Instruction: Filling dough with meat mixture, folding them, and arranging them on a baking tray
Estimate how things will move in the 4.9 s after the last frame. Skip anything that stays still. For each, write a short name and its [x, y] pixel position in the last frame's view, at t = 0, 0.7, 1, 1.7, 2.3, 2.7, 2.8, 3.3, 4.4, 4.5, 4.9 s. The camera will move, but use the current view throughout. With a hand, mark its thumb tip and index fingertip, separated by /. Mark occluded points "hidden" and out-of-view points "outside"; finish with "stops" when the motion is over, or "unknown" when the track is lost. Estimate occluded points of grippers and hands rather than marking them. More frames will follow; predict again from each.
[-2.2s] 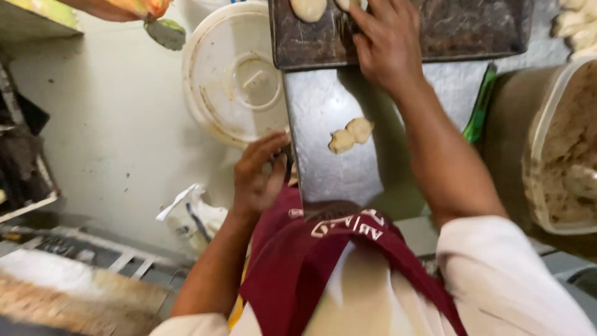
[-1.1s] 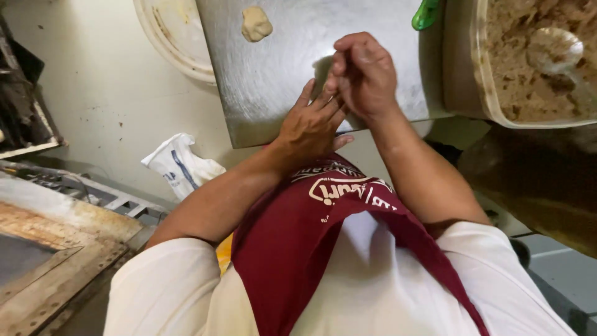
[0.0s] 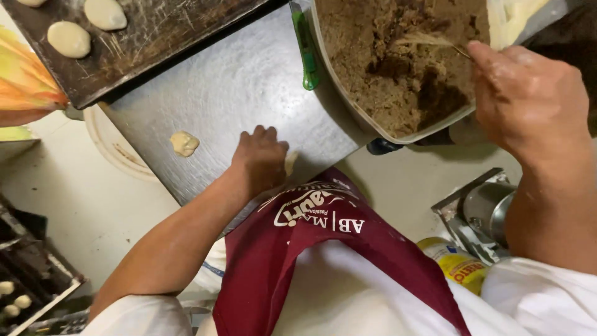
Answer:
dough piece: [290, 163] [190, 149] [217, 166] [367, 113] [330, 125] [236, 173] [240, 173] [284, 156] [271, 148] [239, 97] [154, 8]
metal spoon: [448, 45] [376, 95] [394, 95] [408, 97] [405, 67] [424, 72] stops
left hand: [288, 164]/[277, 159] [191, 168]/[177, 171] [216, 167]/[223, 161] [360, 124]/[359, 102] [317, 138]/[334, 106] [229, 191]/[239, 148] [237, 205]/[234, 138] [274, 157]/[272, 161] [120, 178]/[113, 164] [101, 178]/[96, 166] [88, 191]/[86, 183]
right hand: [471, 65]/[464, 56] [410, 117]/[391, 93] [438, 115]/[416, 95] [454, 117]/[457, 98] [411, 116]/[402, 87] [265, 188]/[253, 170] [254, 194]/[239, 176] [288, 155]/[284, 153] [268, 153]/[263, 140] [233, 102]/[215, 64] [158, 123]/[139, 114]

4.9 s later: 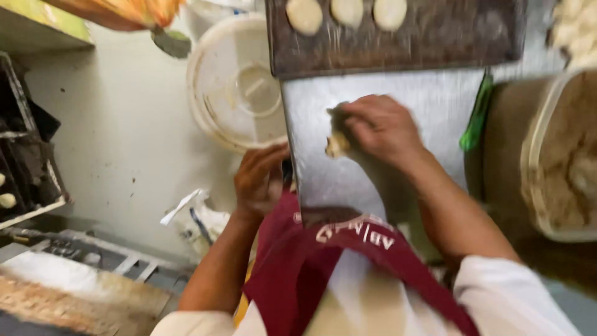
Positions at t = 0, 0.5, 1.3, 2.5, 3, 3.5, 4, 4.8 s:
dough piece: [337, 144] [404, 175] [412, 171] [402, 178] [480, 143] [534, 175] [579, 200] [492, 201]
metal spoon: [586, 175] [586, 175] [589, 170] [519, 182] [561, 178] [591, 192] [560, 184] [574, 201]
left hand: [277, 157]/[289, 152] [385, 203]/[402, 188] [423, 206]/[414, 167] [417, 188]/[409, 180] [507, 154]/[500, 143] [556, 193]/[571, 163] outside [477, 214]/[500, 180]
right hand: [347, 117]/[337, 102] [415, 192]/[416, 169] outside [587, 228]/[562, 203] outside outside outside [536, 225]/[544, 211]

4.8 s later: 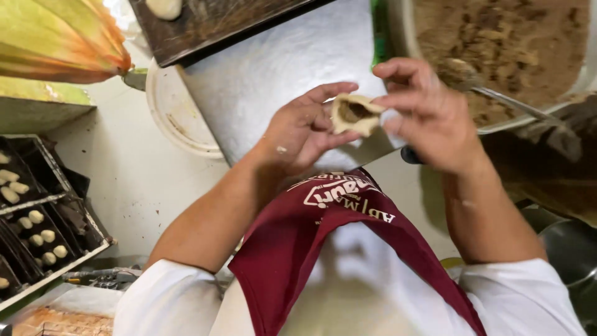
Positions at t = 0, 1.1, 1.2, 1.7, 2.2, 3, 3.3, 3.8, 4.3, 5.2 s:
dough piece: [355, 114] [339, 125] [338, 121] [330, 117] [322, 120] outside outside outside hidden hidden
dough piece: hidden hidden hidden hidden hidden hidden outside outside [326, 120] [332, 116]
metal spoon: [499, 96] [499, 96] [499, 96] [499, 96] [499, 96] [499, 96] [499, 96] [499, 96] [499, 96] [478, 91]
left hand: [337, 130]/[353, 89] [335, 117]/[335, 98] [334, 117]/[333, 96] [321, 132]/[319, 95] [251, 133]/[257, 123] [252, 117]/[256, 107] [259, 105]/[262, 98] [256, 98]/[254, 87] [338, 155]/[335, 125] [326, 117]/[314, 92]
right hand: [386, 121]/[382, 102] [347, 119]/[343, 87] [346, 116]/[341, 88] [347, 112]/[339, 111] [320, 129]/[330, 118] outside outside outside [352, 82]/[349, 78] [511, 105]/[515, 90]

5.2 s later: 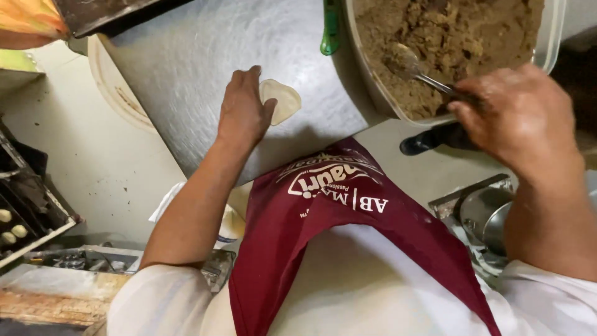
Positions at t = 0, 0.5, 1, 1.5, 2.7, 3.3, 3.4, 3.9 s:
dough piece: [280, 101] [271, 116] [232, 121] [393, 99] [259, 126] [277, 127] [285, 123] [278, 122]
metal spoon: [427, 79] [492, 95] [443, 113] [442, 84] [446, 73] stops
left hand: [273, 102]/[259, 74] [258, 116]/[266, 107] [236, 120]/[236, 114] [391, 110]/[400, 76] [231, 152]/[238, 104] [266, 135]/[265, 124] [266, 123]/[261, 122] [275, 118]/[257, 95]
right hand: [456, 98]/[461, 81] [538, 126]/[517, 99] [490, 141]/[469, 112] [493, 115]/[505, 95] [251, 164]/[237, 148] [277, 128]/[270, 126] [280, 130]/[275, 105] [283, 123]/[265, 90]

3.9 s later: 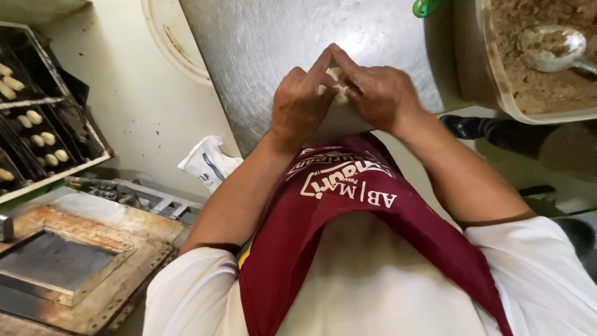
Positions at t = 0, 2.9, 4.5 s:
dough piece: [338, 86] outside outside
left hand: [341, 81]/[329, 49] outside outside
right hand: [347, 88]/[335, 46] outside outside

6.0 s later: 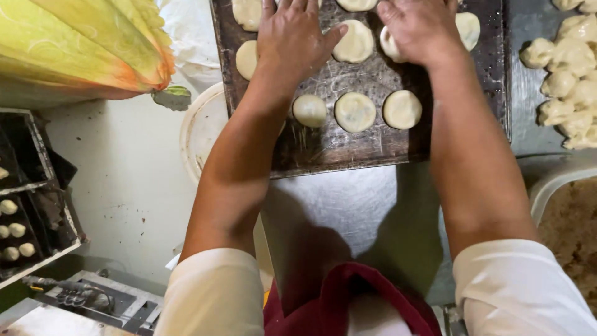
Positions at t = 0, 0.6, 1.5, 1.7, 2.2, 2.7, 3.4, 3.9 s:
green utility knife: [466, 183] [466, 183] [472, 180] [459, 202] [422, 268] [413, 265] [317, 216] [317, 212]
right hand: [386, 4]/[391, 1] [275, 80]/[275, 37] [443, 220]/[458, 197] [449, 240]/[458, 208] [422, 291]/[419, 255] [416, 291]/[422, 251] [304, 253]/[316, 214] [309, 229]/[314, 217]

